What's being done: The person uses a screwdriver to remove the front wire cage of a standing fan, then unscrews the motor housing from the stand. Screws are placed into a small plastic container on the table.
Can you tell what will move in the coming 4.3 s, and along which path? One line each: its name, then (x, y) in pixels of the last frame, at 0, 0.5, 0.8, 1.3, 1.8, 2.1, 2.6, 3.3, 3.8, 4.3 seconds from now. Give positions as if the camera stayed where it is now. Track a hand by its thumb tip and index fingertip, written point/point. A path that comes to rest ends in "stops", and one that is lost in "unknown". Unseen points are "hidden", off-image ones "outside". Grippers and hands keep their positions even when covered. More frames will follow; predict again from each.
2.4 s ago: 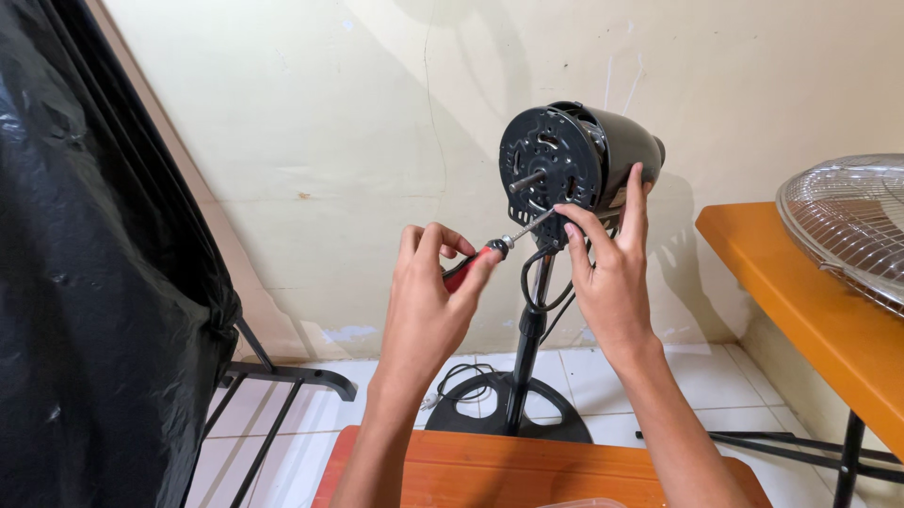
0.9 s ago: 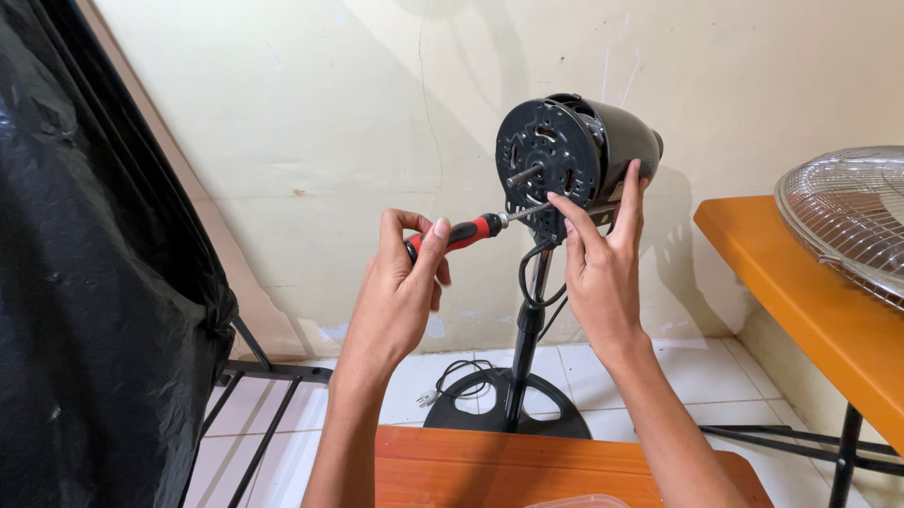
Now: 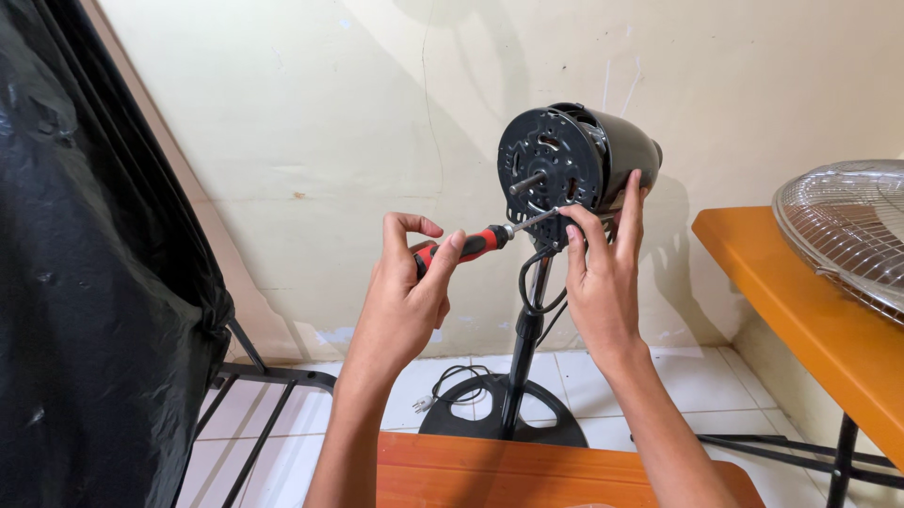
black fan motor housing: (578, 165) (578, 165) (578, 166) (578, 169) (569, 170) (566, 170) (564, 172) (564, 171) (568, 171) (560, 170)
left hand: (459, 239)/(431, 240) (461, 232)/(432, 237) (460, 248)/(423, 238) (446, 236)/(443, 248) (459, 240)/(433, 261) (451, 235)/(441, 246) (454, 239)/(440, 252) (469, 254)/(430, 256) (466, 252)/(433, 252) (436, 231)/(439, 247)
right hand: (571, 230)/(565, 207) (571, 229)/(555, 206) (572, 232)/(556, 204) (569, 232)/(558, 207) (544, 225)/(552, 208) stops

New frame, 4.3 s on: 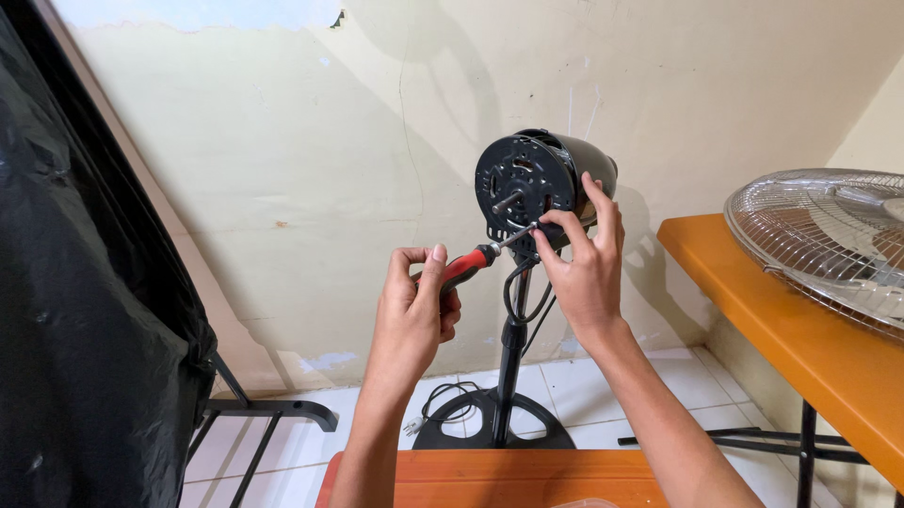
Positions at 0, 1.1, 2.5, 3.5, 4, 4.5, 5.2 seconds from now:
red and black screwdriver: (483, 257) (479, 269) (494, 258) (544, 455) (518, 430) (480, 309) (483, 276)
small metal screw: (535, 226) (534, 231) (569, 237) outside hidden hidden hidden
left hand: (441, 246)/(441, 261) (443, 278)/(460, 276) (461, 291)/(477, 264) (531, 477)/(520, 459) (511, 449)/(498, 428) (478, 317)/(466, 311) (480, 280)/(477, 269)
right hand: (535, 234)/(545, 223) (537, 240)/(536, 227) (576, 244)/(579, 232) outside (613, 428)/(602, 377) (589, 293)/(579, 276) (581, 235)/(603, 212)

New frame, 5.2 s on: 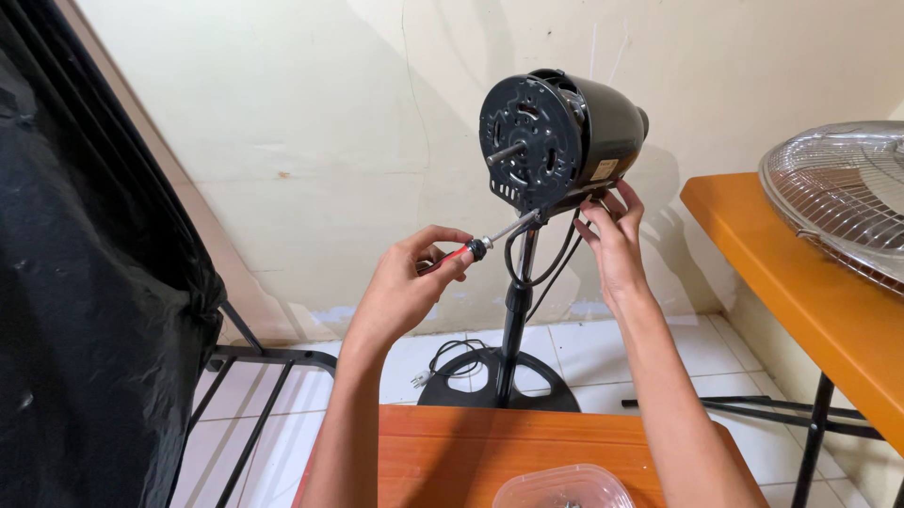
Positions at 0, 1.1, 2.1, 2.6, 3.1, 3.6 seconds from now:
red and black screwdriver: (475, 250) (460, 248) (461, 250) (463, 250) (458, 240) (464, 240)
left hand: (471, 254)/(469, 242) (450, 254)/(455, 243) (455, 253)/(455, 242) (454, 260)/(437, 249) (428, 223)/(406, 232) (410, 224)/(385, 213)
right hand: (590, 206)/(617, 182) (569, 228)/(649, 156) (575, 222)/(648, 159) (560, 232)/(645, 158) (550, 234)/(642, 164) (532, 234)/(638, 168)

